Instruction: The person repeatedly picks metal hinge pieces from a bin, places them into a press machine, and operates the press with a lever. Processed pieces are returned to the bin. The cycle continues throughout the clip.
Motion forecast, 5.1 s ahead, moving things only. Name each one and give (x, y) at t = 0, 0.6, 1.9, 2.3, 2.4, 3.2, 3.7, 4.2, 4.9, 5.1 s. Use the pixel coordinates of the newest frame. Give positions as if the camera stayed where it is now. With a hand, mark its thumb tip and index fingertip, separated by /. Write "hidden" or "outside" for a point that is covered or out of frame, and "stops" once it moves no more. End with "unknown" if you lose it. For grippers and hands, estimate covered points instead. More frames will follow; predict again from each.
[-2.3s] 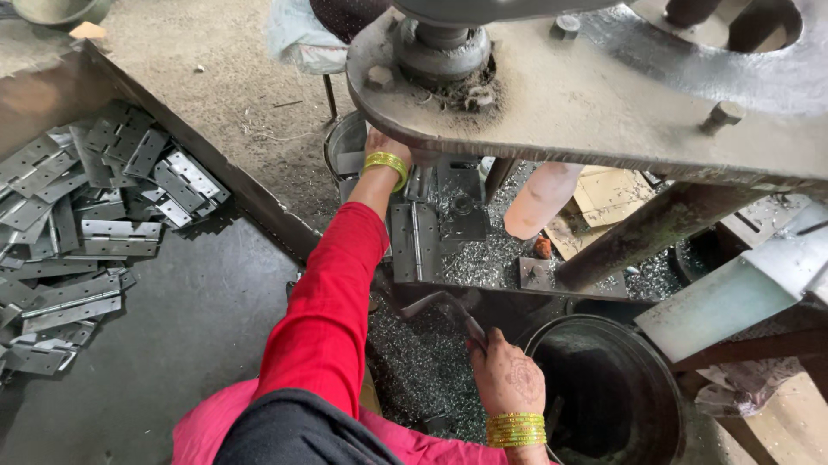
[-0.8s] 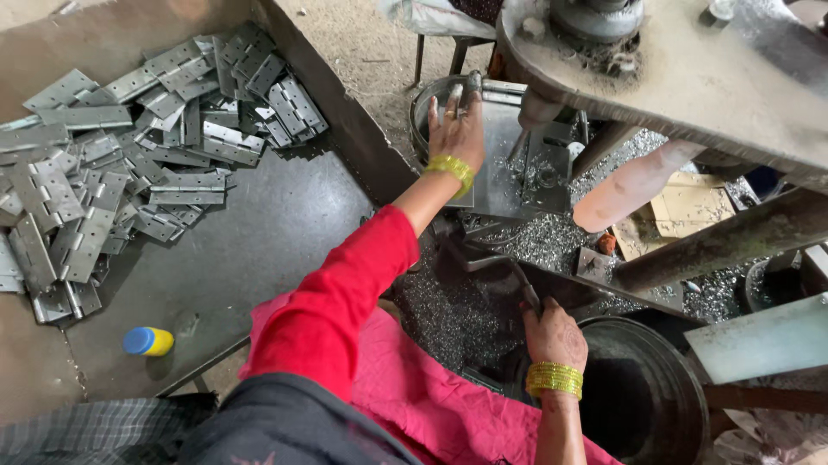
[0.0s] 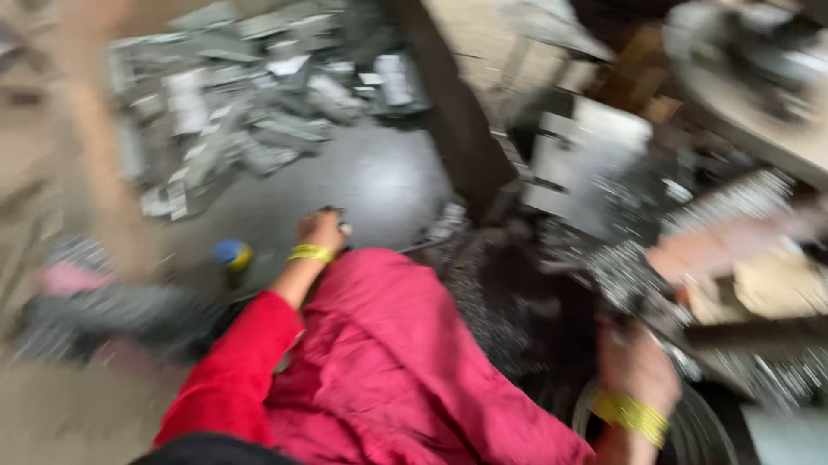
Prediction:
bent metal press lever: (589, 287) (585, 259) hidden hidden hidden (596, 274) (601, 277) (597, 263) stops
steel hinge: hidden hidden hidden hidden hidden hidden hidden hidden (445, 214) (560, 200)
steel hinge: hidden hidden hidden hidden hidden hidden hidden hidden (443, 224) (558, 214)
bunch of steel hinges: hidden (290, 136) (365, 223) (365, 223) (365, 223) (365, 223) (365, 223) hidden hidden hidden
steel hinge: hidden hidden (270, 147) (257, 150) (260, 150) (408, 217) (408, 217) (408, 217) hidden hidden
steel hinge: hidden (274, 100) (274, 100) (274, 100) (274, 100) (349, 120) (363, 131) (391, 193) (417, 213) (424, 219)
left hand: (344, 229)/(333, 222) (295, 161)/(294, 134) (315, 174)/(288, 162) (310, 168)/(273, 155) (305, 167)/(269, 153) (380, 166)/(374, 135) (379, 180)/(367, 145) (405, 208)/(393, 188) (423, 209)/(436, 204) (534, 203)/(544, 186)
right hand: (605, 324)/(624, 331) (567, 271)/(586, 267) unknown

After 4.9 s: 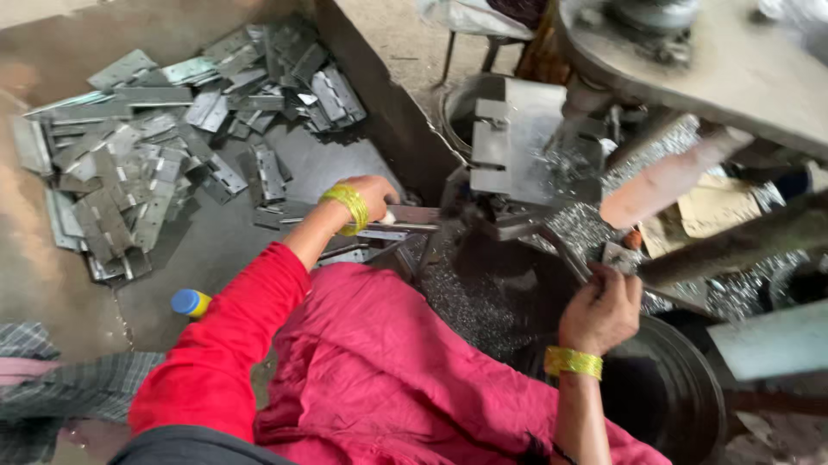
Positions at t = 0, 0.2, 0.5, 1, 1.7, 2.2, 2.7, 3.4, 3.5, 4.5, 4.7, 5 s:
bent metal press lever: (546, 234) (549, 234) (551, 236) (553, 239) (543, 263) (543, 264) (543, 263) (550, 252) (551, 247) (548, 249) (545, 260) (547, 261)
steel hinge: (404, 217) (506, 181) (521, 178) (524, 174) (530, 160) (533, 146) (539, 138) (540, 126) hidden hidden hidden hidden
steel hinge: (404, 227) (509, 194) (531, 184) (544, 180) hidden hidden hidden hidden (539, 163) (530, 178) (532, 175) (537, 172)
left hand: (381, 217)/(393, 210) (483, 188)/(489, 171) (526, 196)/(516, 173) (538, 196)/(533, 171) (528, 182)/(519, 178) (527, 165)/(520, 141) (528, 161)/(523, 156) (526, 159)/(523, 148) (518, 188)/(518, 165) (525, 196)/(522, 180) (527, 187)/(526, 176) (531, 199)/(524, 186)
right hand: (596, 281)/(594, 268) (594, 277)/(591, 262) (590, 277)/(590, 264) (581, 269)/(590, 277) (552, 297)/(570, 313) (551, 298)/(570, 317) (551, 300)/(567, 314) (559, 288)/(580, 299) (558, 284)/(582, 285) (553, 287)/(577, 293) (547, 298)/(565, 308) (556, 296)/(574, 309)

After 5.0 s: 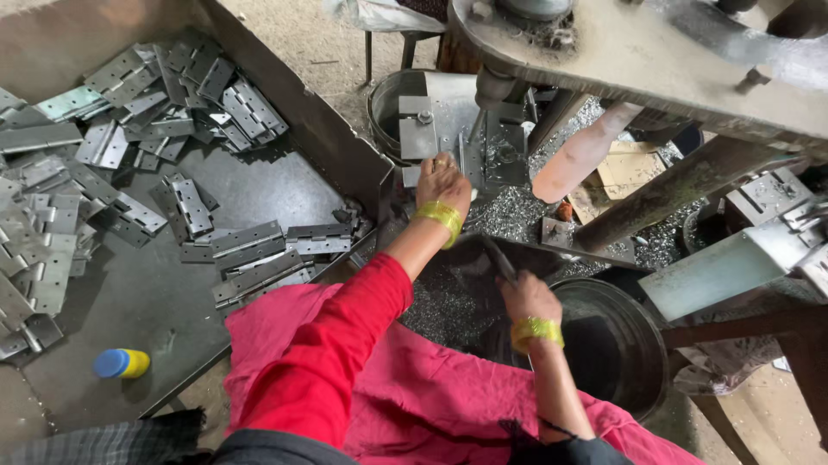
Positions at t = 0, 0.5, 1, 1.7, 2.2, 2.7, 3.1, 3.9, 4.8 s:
steel hinge: (462, 160) (456, 140) (457, 123) (453, 110) stops
steel hinge: hidden hidden hidden (243, 245) (247, 241) (413, 197) (442, 174) (454, 161) (458, 159)
steel hinge: hidden hidden hidden hidden (250, 254) (417, 215) (465, 181) hidden hidden
left hand: (462, 186)/(454, 175) (456, 168)/(452, 165) (452, 140)/(443, 127) (390, 203)/(395, 190) (318, 234)/(321, 236) (395, 199)/(400, 182) (444, 187)/(437, 170) (464, 176)/(451, 155) (461, 180)/(452, 160)
right hand: (501, 275)/(519, 283) (502, 273)/(521, 283) (500, 272)/(521, 284) (515, 263)/(529, 260) (517, 268)/(530, 264) (507, 265)/(522, 262) (502, 268)/(519, 263) (502, 273)/(520, 275) (502, 267)/(522, 279)

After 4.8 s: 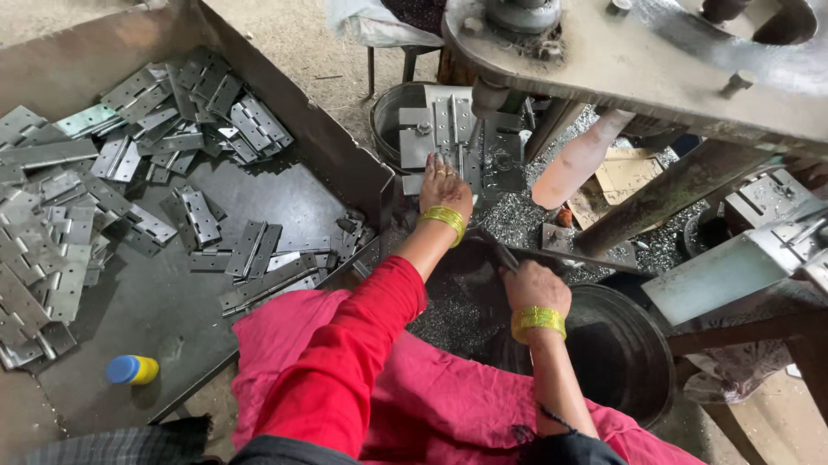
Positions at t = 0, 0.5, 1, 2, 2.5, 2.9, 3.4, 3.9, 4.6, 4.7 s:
steel hinge: (457, 168) (456, 154) (453, 138) hidden hidden hidden hidden hidden hidden hidden
steel hinge: hidden hidden hidden (470, 177) (470, 177) (463, 166) (459, 176) (460, 172) (458, 154) (458, 150)
left hand: (461, 189)/(452, 169) (454, 176)/(448, 153) (455, 153)/(460, 137) (454, 211)/(442, 180) (456, 222)/(450, 178) (459, 168)/(459, 151) (467, 200)/(450, 174) (470, 199)/(454, 170) (460, 180)/(449, 161) (464, 182)/(450, 156)
right hand: (503, 273)/(523, 286) (504, 275)/(525, 287) (503, 279)/(522, 294) (501, 270)/(519, 277) (493, 260)/(511, 265) (498, 262)/(515, 265) (493, 266)/(515, 267) (500, 282)/(520, 292) (503, 277)/(525, 293) (498, 286)/(518, 301)

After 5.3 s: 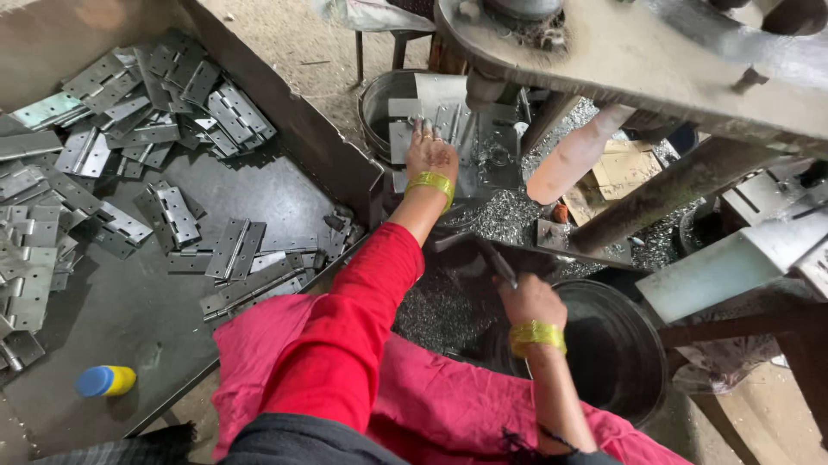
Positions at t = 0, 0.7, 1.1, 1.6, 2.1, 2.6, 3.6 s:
steel hinge: (235, 249) (235, 249) (241, 236) (245, 242) (394, 210) (449, 169) (450, 146)
left hand: (437, 157)/(438, 133) (427, 168)/(432, 150) (259, 238)/(234, 229) (239, 248)/(243, 246) (375, 188)/(375, 175) (453, 202)/(456, 183) (454, 154)/(442, 140)
right hand: (498, 276)/(518, 289) (513, 274)/(528, 269) (526, 275)/(537, 275) (519, 275)/(531, 267) (507, 273)/(520, 269) (499, 274)/(512, 268) (495, 275)/(515, 282)

